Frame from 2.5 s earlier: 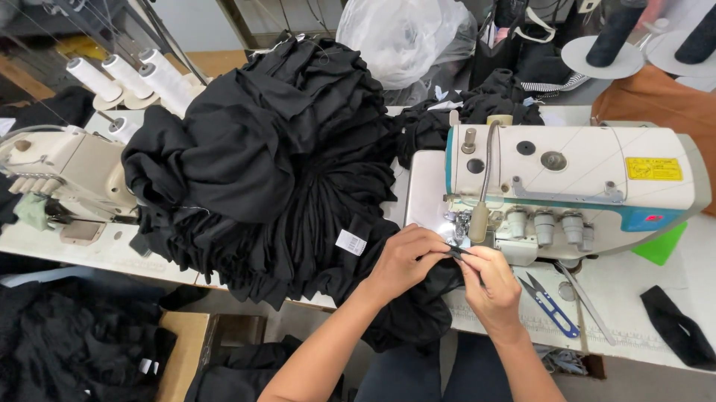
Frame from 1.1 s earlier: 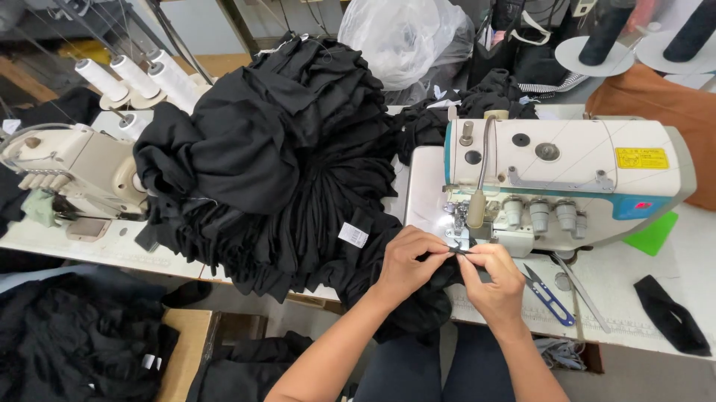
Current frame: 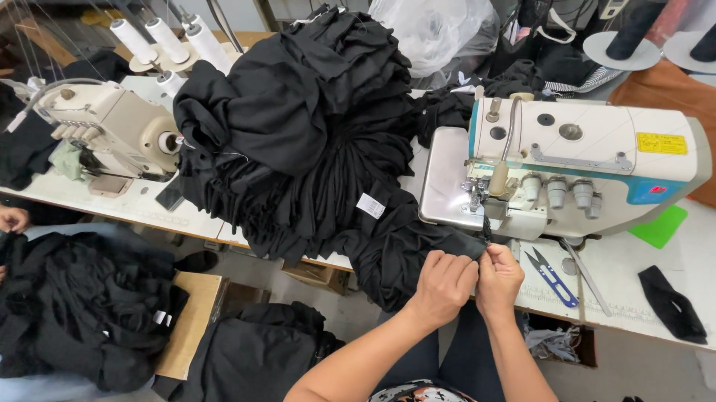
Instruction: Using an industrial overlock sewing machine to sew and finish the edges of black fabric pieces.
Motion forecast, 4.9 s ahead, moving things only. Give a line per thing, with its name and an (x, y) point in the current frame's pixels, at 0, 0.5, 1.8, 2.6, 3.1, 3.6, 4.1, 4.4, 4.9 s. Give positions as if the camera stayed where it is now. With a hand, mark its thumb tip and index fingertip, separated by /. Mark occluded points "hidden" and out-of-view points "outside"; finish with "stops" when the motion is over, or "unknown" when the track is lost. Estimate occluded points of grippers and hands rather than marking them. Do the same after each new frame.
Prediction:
black garment with white label: (401, 257) (388, 249) (421, 252) (427, 268) (419, 251) (425, 262) (433, 254) (424, 271) (400, 258)
left hand: (471, 263)/(472, 270) (433, 230)/(435, 231) (467, 183)/(459, 173) (457, 207)/(469, 209) (405, 209)/(415, 205) (457, 223)/(458, 220) (411, 197)/(405, 175) (468, 234)/(457, 212) (460, 251)/(448, 240)
right hand: (486, 248)/(480, 248) (459, 240)/(458, 235) (475, 211)/(483, 206) (473, 219)/(476, 215) (440, 234)/(453, 227) (475, 240)/(467, 237) (473, 240)/(464, 234) (480, 229)/(463, 223) (480, 253)/(475, 263)

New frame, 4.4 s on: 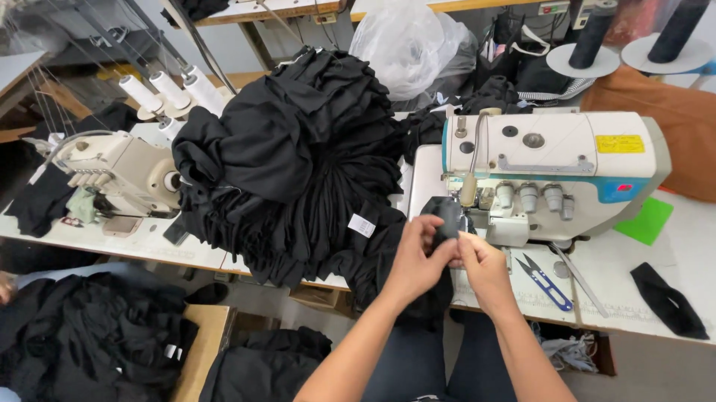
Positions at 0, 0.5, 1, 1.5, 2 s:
black garment with white label: (414, 285) (390, 274) (394, 269) (413, 280) (420, 278)
left hand: (452, 245)/(439, 225) (448, 263)/(435, 253) (450, 276)/(447, 274) (431, 215)/(439, 197) (426, 203)/(432, 190)
right hand: (465, 239)/(449, 235) (467, 263)/(464, 273) (455, 267)/(454, 273) (460, 221)/(453, 206) (456, 221)/(455, 220)

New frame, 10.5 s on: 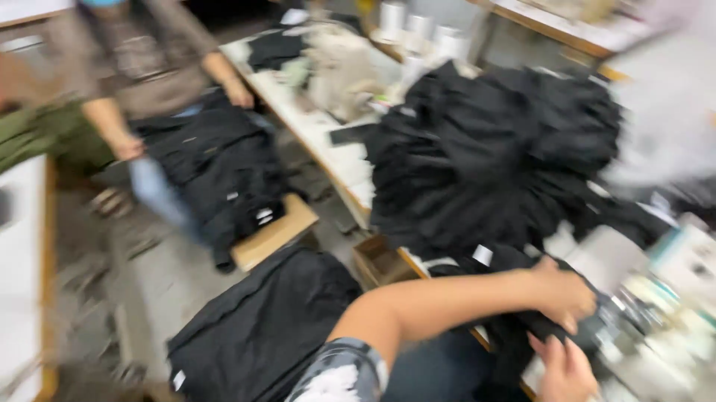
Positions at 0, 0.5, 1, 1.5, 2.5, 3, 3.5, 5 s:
black garment with white label: (520, 313) (510, 325) (506, 319) (501, 307) (494, 325) (489, 322) (483, 289) (496, 296)
blue thread snips: hidden outside outside outside outside outside outside (643, 384)
left hand: (569, 329)/(573, 317) (579, 319)/(569, 308) (605, 320)/(591, 308) (577, 294)/(584, 280) (580, 312)/(578, 314) (588, 335)/(583, 330) (605, 323)/(596, 331) (590, 284)/(596, 289)
right hand: (556, 349)/(555, 344) (577, 336)/(567, 327) (599, 328)/(586, 320) (578, 328)/(573, 320) (575, 331)/(570, 327) (591, 337)/(575, 334) (613, 348)/(624, 328) (623, 379)/(650, 377)

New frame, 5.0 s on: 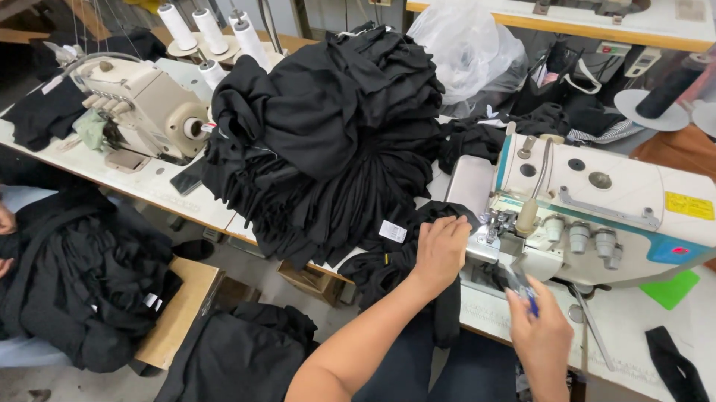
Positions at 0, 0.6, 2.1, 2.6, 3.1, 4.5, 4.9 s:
black garment with white label: (405, 268) (408, 264) (236, 395) stops
blue thread snips: (526, 293) (517, 277) hidden hidden hidden (558, 328) (558, 328)
black garment: hidden hidden (396, 218) (423, 248) (430, 255) (436, 242) (420, 266)
left hand: (459, 231)/(465, 234) (370, 236)/(375, 235) (363, 255)/(368, 244) (431, 320)/(438, 296) (416, 317)/(421, 302) (403, 287)/(410, 289) (324, 232)/(332, 233)
right hand: (513, 297)/(528, 283) (518, 283)/(523, 276) unknown

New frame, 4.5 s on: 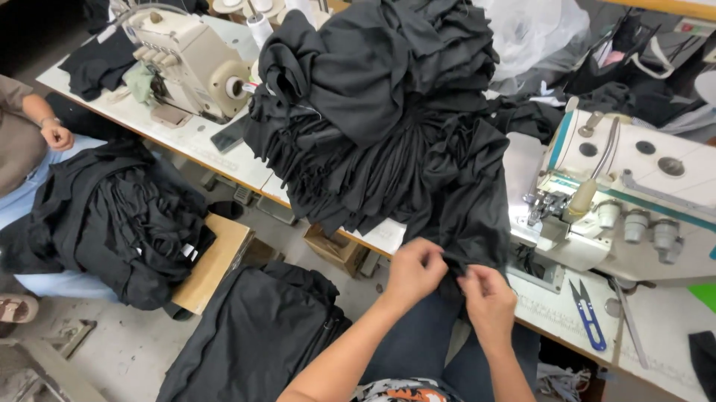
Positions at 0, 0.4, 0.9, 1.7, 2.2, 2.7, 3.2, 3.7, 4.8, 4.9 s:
black garment: (470, 218) (451, 239) (449, 261) (436, 249) stops
black fabric strip: hidden hidden hidden hidden hidden outside outside (486, 259) (509, 279) (512, 288)
left hand: (436, 255)/(443, 258) (364, 192)/(371, 194) (473, 245)/(481, 234) (508, 269)/(514, 254) (498, 295)/(503, 286) (517, 320)/(523, 310) outside (435, 216)/(428, 208) (462, 245)/(472, 235) (484, 270)/(492, 254)
right hand: (471, 275)/(466, 272) (565, 259)/(565, 256) (497, 270)/(501, 265) outside outside outside (555, 401)/outside (518, 320)/(517, 311) (558, 307)/(551, 287) (553, 306)/(543, 288)

